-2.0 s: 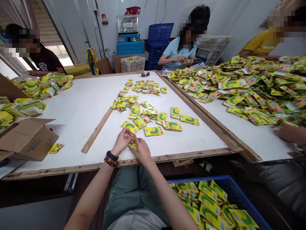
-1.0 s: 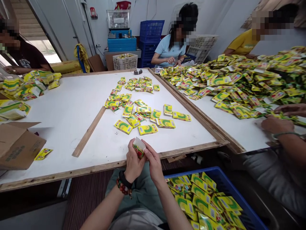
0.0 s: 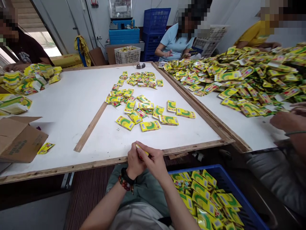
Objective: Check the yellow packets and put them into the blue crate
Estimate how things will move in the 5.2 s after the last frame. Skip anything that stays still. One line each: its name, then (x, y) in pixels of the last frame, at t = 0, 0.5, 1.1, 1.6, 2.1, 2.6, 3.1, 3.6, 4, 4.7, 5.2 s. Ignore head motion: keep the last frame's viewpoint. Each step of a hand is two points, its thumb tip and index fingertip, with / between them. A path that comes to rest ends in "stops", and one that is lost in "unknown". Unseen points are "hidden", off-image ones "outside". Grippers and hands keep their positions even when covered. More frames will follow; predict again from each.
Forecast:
yellow packet: (125, 123) (125, 123) (135, 144) (144, 151) (153, 158) (149, 154) (152, 157) (165, 165) (201, 179) hidden hidden
yellow packet: (135, 117) (135, 117) (135, 117) (135, 117) (135, 117) (135, 117) (135, 117) (135, 117) (136, 116) (143, 143) (140, 145)
left hand: (146, 152)/(141, 147) (130, 138)/(135, 128) (136, 147)/(134, 130) (152, 152)/(139, 142) (155, 163)/(152, 152) (153, 157)/(148, 146) (154, 161)/(153, 152) (157, 161)/(163, 155) (141, 123)/(137, 116) (145, 146)/(143, 152) (134, 144)/(131, 136)
right hand: (139, 151)/(135, 142) (177, 169)/(176, 166) (141, 148)/(136, 139) (151, 151)/(142, 147) (146, 155)/(146, 142) (149, 152)/(146, 143) (155, 152)/(155, 143) (175, 158)/(174, 150) (198, 173)/(212, 173) (145, 160)/(150, 142) (147, 155)/(153, 138)

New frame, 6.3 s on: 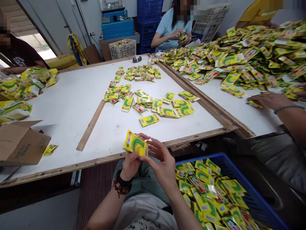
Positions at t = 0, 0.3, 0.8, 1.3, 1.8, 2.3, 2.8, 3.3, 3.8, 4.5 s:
yellow packet: (136, 144) (141, 139) (144, 146) (147, 146) hidden hidden hidden hidden hidden hidden
yellow packet: (150, 120) (150, 120) (150, 120) (150, 120) (153, 119) (150, 145) (148, 148) (150, 146) (165, 157) hidden
yellow packet: (127, 103) (127, 103) (127, 103) (127, 103) (127, 103) (127, 103) (127, 103) (127, 103) (127, 103) (136, 129)
left hand: (138, 151)/(140, 138) (150, 145)/(136, 129) (152, 150)/(144, 139) (151, 149)/(146, 137) (156, 129)/(156, 120) (157, 153)/(155, 145) (153, 151)/(143, 140) (156, 150)/(148, 136) (154, 148)/(153, 133) (134, 129)/(132, 124)
right hand: (142, 155)/(147, 138) (150, 149)/(148, 136) (144, 147)/(141, 137) (144, 146)/(140, 136) (184, 161)/(185, 155) (159, 143)/(155, 139) (147, 142)/(144, 136) (149, 140)/(146, 134) (167, 152)/(162, 145) (150, 146)/(151, 130)

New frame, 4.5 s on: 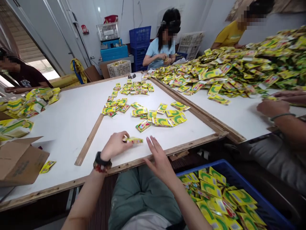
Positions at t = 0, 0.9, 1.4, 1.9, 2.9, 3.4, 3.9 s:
yellow packet: (133, 140) (144, 157) (143, 159) (143, 154) (149, 159) hidden hidden
yellow packet: (143, 126) (143, 126) (143, 126) (143, 126) (143, 126) (144, 125) (140, 153)
left hand: (131, 140)/(129, 135) (150, 161)/(138, 153) (151, 161)/(142, 152) (149, 157)/(142, 149) (153, 162)/(151, 149) (146, 129)/(144, 124) (146, 159)/(138, 145)
right hand: (147, 155)/(146, 140) (141, 156)/(138, 147) (143, 156)/(140, 149) (140, 156)/(136, 146) (150, 160)/(145, 147) (210, 191)/(206, 182) (143, 149)/(135, 149)

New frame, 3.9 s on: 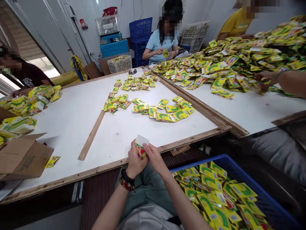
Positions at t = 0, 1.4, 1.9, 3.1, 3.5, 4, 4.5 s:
yellow packet: (141, 148) (169, 163) hidden hidden hidden hidden hidden
yellow packet: (164, 117) (164, 117) (162, 115) (150, 150) (145, 149) (187, 167) hidden
left hand: (146, 153)/(139, 140) (154, 157)/(146, 142) (144, 147)/(145, 144) (156, 154)/(148, 141) (151, 153)/(149, 144) (157, 157)/(152, 145) (150, 147)/(150, 144)
right hand: (144, 143)/(136, 143) (168, 159)/(164, 151) (159, 120)/(158, 110) (148, 145)/(145, 139) (146, 151)/(140, 141) (178, 156)/(177, 150) (169, 119)/(170, 114)

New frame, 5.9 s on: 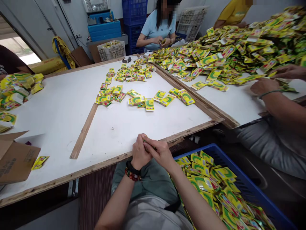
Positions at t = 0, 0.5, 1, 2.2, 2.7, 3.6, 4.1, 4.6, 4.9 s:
yellow packet: (186, 98) (186, 98) (157, 105) (146, 139) (146, 141) (145, 142) hidden hidden hidden
yellow packet: (167, 100) (167, 100) (146, 111) (124, 124) (124, 124) (124, 124) (128, 125) (142, 142) (144, 145)
left hand: (151, 145)/(147, 137) (161, 149)/(155, 139) (160, 146)/(153, 137) (154, 145)/(143, 133) (153, 146)/(144, 133) (155, 149)/(149, 138) (127, 129)/(131, 123) (149, 145)/(135, 131) (148, 147)/(141, 138)
right hand: (145, 145)/(139, 136) (183, 107)/(187, 101) (155, 110)/(154, 105) (146, 142)/(143, 135) (146, 140)/(142, 133) (148, 146)/(142, 136) (181, 158)/(178, 149) (144, 131)/(143, 140) (142, 139)/(139, 135)

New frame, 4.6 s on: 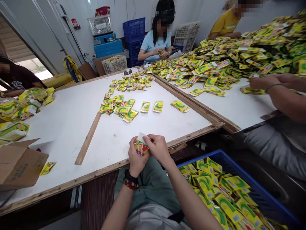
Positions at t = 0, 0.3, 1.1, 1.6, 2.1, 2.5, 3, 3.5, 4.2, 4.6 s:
yellow packet: (141, 146) (143, 149) (141, 147) (152, 147) (168, 154) hidden hidden hidden hidden hidden
yellow packet: (180, 106) (180, 106) (180, 106) (180, 106) (180, 106) (178, 105) (158, 135) (140, 141) (146, 144) (144, 144)
left hand: (149, 149)/(136, 136) (148, 152)/(141, 143) (146, 150)/(143, 144) (159, 160)/(147, 139) (156, 156)/(149, 140) (152, 151)/(153, 145) (152, 151)/(145, 136) (148, 146)/(136, 135) (152, 150)/(145, 137) (149, 148)/(144, 137)
right hand: (144, 136)/(143, 144) (142, 143)/(139, 140) (141, 149)/(135, 141) (159, 149)/(157, 139) (171, 152)/(166, 149) (180, 116)/(183, 108) (159, 135)/(160, 135) (144, 143)/(141, 145) (144, 144)/(142, 137) (140, 146)/(136, 137)

